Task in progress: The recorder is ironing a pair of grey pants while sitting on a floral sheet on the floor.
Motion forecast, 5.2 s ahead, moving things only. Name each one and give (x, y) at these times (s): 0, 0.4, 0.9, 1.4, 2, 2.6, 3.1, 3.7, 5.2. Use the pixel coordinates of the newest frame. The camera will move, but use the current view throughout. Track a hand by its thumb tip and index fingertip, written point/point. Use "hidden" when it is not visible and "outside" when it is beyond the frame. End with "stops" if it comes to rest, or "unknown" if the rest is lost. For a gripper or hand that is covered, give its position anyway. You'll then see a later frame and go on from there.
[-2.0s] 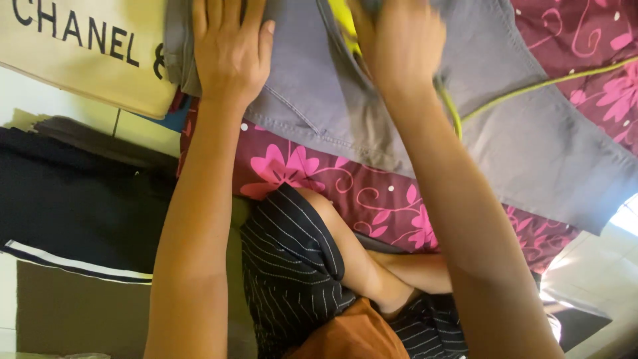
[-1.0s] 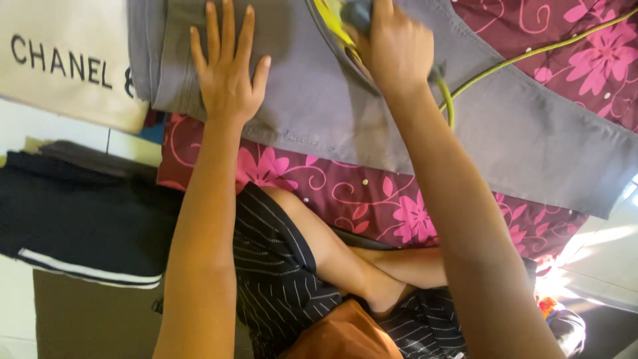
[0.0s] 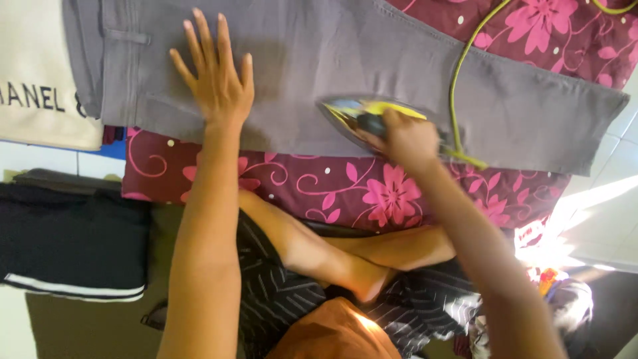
yellow and grey electric iron: (379, 124) (312, 18) (357, 81) (377, 105) (399, 130) (394, 131) (486, 125) (479, 108) (379, 130)
left hand: (240, 58)/(213, 19) (249, 61)/(216, 19) (246, 58)/(217, 18) (248, 56)/(217, 14) (248, 54)/(217, 10) (243, 51)/(214, 12) (253, 78)/(224, 38) (295, 101)/(268, 69) (271, 95)/(224, 60)
right hand: (360, 131)/(388, 117) outside (342, 88)/(369, 69) unknown

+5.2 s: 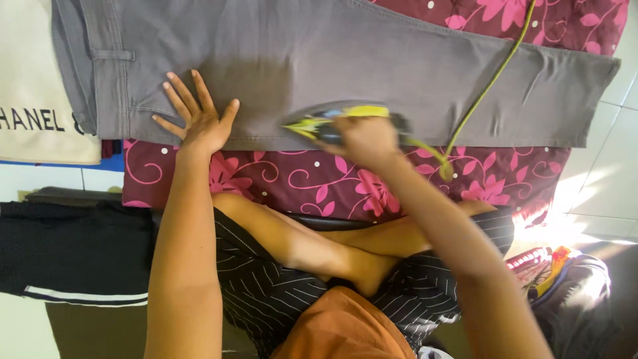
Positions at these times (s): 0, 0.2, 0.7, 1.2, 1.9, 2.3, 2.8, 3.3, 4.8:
yellow and grey electric iron: (344, 125) (301, 125) (470, 116) (278, 55) (352, 49) (235, 12) (415, 43) hidden (422, 89)
left hand: (236, 101)/(190, 73) (227, 96)/(194, 71) (243, 106)/(192, 72) (258, 130)/(189, 71) stops
right hand: (321, 144)/(336, 119) (281, 143)/(295, 118) (451, 118)/(479, 109) (250, 55)/(282, 32) (336, 48)/(366, 37) (221, 17)/outside (408, 36)/(437, 37) unknown

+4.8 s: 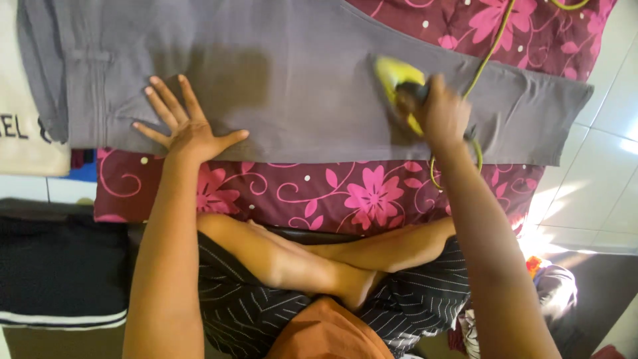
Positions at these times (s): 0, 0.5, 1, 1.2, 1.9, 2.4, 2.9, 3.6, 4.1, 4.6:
yellow and grey electric iron: (414, 96) (419, 114) (560, 131) (529, 142) (521, 124) (495, 77) (580, 119) (583, 115) (577, 124) (591, 126)
left hand: (248, 140)/(176, 77) (243, 139)/(166, 82) (284, 121)/(256, 72) (362, 118)/(356, 80) (377, 114)/(365, 81) (376, 110)/(355, 76) (371, 113)/(362, 81) (474, 151)/(484, 119) (476, 159)/(490, 124) (502, 152)/(516, 140)
right hand: (398, 97)/(429, 91) (386, 116)/(409, 109) (516, 124)/(535, 127) (474, 152)/(491, 138) (449, 156)/(456, 138) (431, 84)/(453, 68) (514, 122)/(535, 120) (533, 103)/(546, 113) (539, 109)/(547, 112) unknown

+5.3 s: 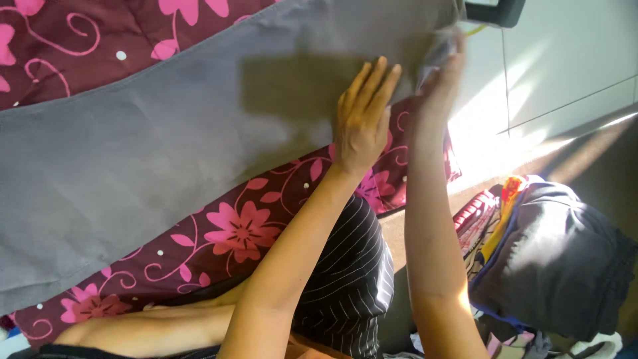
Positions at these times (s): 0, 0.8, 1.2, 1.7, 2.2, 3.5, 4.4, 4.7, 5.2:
grey pants: (150, 155) (193, 150) (154, 173) (147, 168) (136, 163) (132, 165) (153, 173) (155, 175) (150, 180)
left hand: (385, 100)/(392, 64) (539, 120)/(544, 57) (187, 113)/(230, 88) (152, 153)/(144, 133) (138, 153)/(106, 138) (321, 167)/(328, 142) (350, 177)/(352, 168) (350, 178)/(351, 169) (348, 178)/(348, 171)
right hand: (475, 61)/(474, 41) (626, 47)/(592, 16) (265, 175)/(236, 133) (269, 124)/(257, 87) (291, 38)/(279, 20) (299, 36)/(285, 26) (340, 49)/(327, 31) (336, 72)/(330, 58) (325, 83)/(317, 71)

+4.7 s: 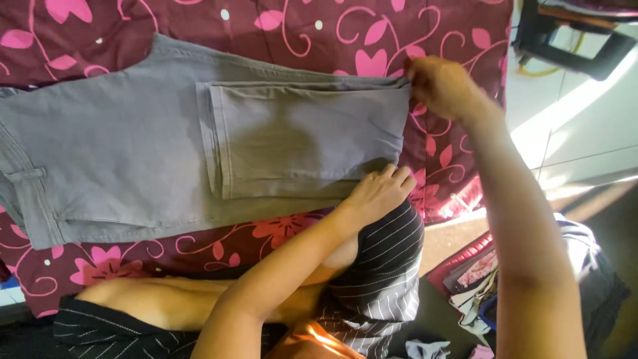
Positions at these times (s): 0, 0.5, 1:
grey pants: (214, 145) (212, 148) (222, 124)
left hand: (402, 189)/(405, 181) (398, 189)/(400, 182) (425, 152)/(432, 141)
right hand: (415, 89)/(412, 75) (407, 96)/(403, 83) (444, 28)/(444, 19)

